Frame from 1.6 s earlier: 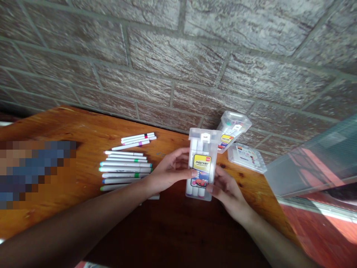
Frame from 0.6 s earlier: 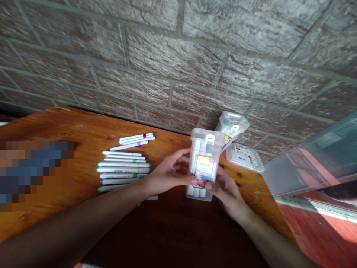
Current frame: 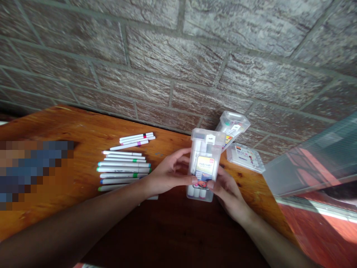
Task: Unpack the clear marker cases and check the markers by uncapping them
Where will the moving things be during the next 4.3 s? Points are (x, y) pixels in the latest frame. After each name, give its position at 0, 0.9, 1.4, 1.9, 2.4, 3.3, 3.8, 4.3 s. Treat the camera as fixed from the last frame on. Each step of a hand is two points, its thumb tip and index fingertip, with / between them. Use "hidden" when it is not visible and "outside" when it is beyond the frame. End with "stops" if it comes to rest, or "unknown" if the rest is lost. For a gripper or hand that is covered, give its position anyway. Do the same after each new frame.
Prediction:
tall clear marker case with yellow label: (205, 165) (206, 164) (208, 165) (210, 169) (213, 173) (216, 181) (216, 184) (214, 179)
left hand: (199, 182)/(198, 152) (201, 185)/(199, 155) (204, 187)/(201, 161) (201, 187)/(203, 169) (205, 188)/(203, 165) (201, 191)/(201, 170) (203, 191)/(203, 167) (200, 186)/(201, 166)
right hand: (208, 182)/(203, 168) (206, 184)/(204, 166) (205, 186)/(205, 166) (205, 187)/(206, 169) (206, 190)/(207, 167) (207, 199)/(201, 167) (208, 190)/(204, 170) (220, 195)/(212, 164)

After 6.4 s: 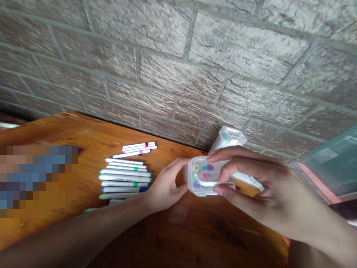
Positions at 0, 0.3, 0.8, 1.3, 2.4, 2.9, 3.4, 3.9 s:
tall clear marker case with yellow label: (208, 176) (208, 176) (209, 181) (208, 177) (209, 184) (209, 183) (210, 184) (208, 172)
right hand: (220, 185)/(222, 188) (232, 186)/(221, 189) (234, 198)/(219, 199) (231, 192)/(220, 167) (228, 189)/(219, 185) (228, 182)/(219, 180) (224, 173)/(218, 173) (226, 155)/(221, 146)

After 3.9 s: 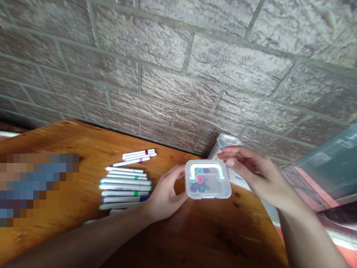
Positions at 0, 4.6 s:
tall clear marker case with yellow label: (208, 179) (215, 221)
left hand: (196, 189)/(198, 171) (198, 207)/(204, 186)
right hand: (224, 163)/(219, 154) (209, 206)/(209, 183)

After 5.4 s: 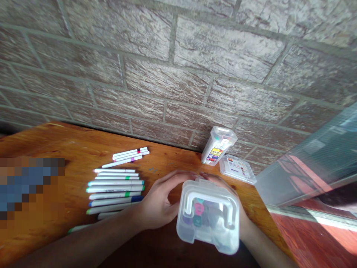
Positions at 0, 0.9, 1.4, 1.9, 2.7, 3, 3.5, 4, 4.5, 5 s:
tall clear marker case with yellow label: (209, 215) (209, 203) (197, 181) (192, 163) (204, 148) (222, 154) (251, 163) (279, 154) (269, 136) (275, 137)
flat clear plastic case with handle: (238, 169) (238, 169) (238, 169) (238, 169) (238, 169) (238, 169) (238, 169) (238, 169) (238, 169) (250, 169)
left hand: (190, 202)/(197, 181) (192, 202)/(197, 179) (195, 192)/(195, 168) (187, 158)/(193, 163) (203, 140)/(205, 150) (228, 150)/(224, 156) (264, 164)/(251, 162) (290, 128)/(278, 125) (272, 126)/(271, 121) (261, 184)/(253, 178)

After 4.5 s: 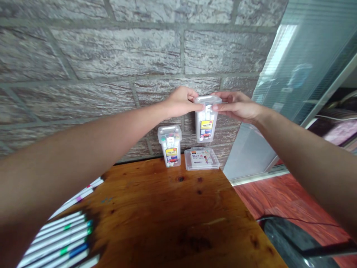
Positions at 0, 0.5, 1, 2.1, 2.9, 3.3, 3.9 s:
tall clear marker case with yellow label: (206, 120) (212, 119) (208, 128) (202, 142) stops
flat clear plastic case with handle: (201, 159) (204, 157) (210, 185) (211, 193) stops
left hand: (205, 110)/(203, 105) (215, 168)/(211, 163) (225, 219)/(219, 186) (202, 138)/(196, 131) (175, 143)/(173, 134) stops
right hand: (212, 108)/(208, 98) (219, 110)/(218, 102) (215, 116)/(213, 107) (209, 135)/(204, 124) stops

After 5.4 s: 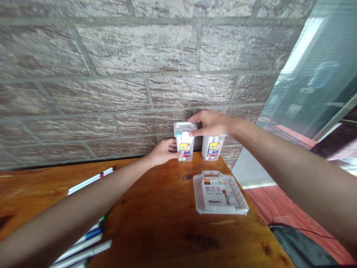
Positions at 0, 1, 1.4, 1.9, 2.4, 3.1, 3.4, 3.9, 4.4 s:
flat clear plastic case with handle: (220, 194) (220, 194) (220, 194) (220, 194) (220, 194) (220, 194) (220, 194) (220, 194) (204, 198)
left hand: (187, 156)/(183, 146) (196, 124)/(195, 127) (213, 133)/(211, 123) (210, 134)/(206, 127) (208, 113)/(206, 113) (208, 121)/(207, 125) (206, 112)/(205, 114) (169, 155)/(169, 163) (135, 232)/(143, 234)
right hand: (190, 136)/(186, 128) (225, 134)/(217, 116) (222, 148)/(212, 137) (219, 150)/(212, 142) (218, 152)/(211, 143) (218, 153)/(211, 146) (217, 149)/(211, 147) (230, 185)/(216, 162) (215, 231)/(194, 177)

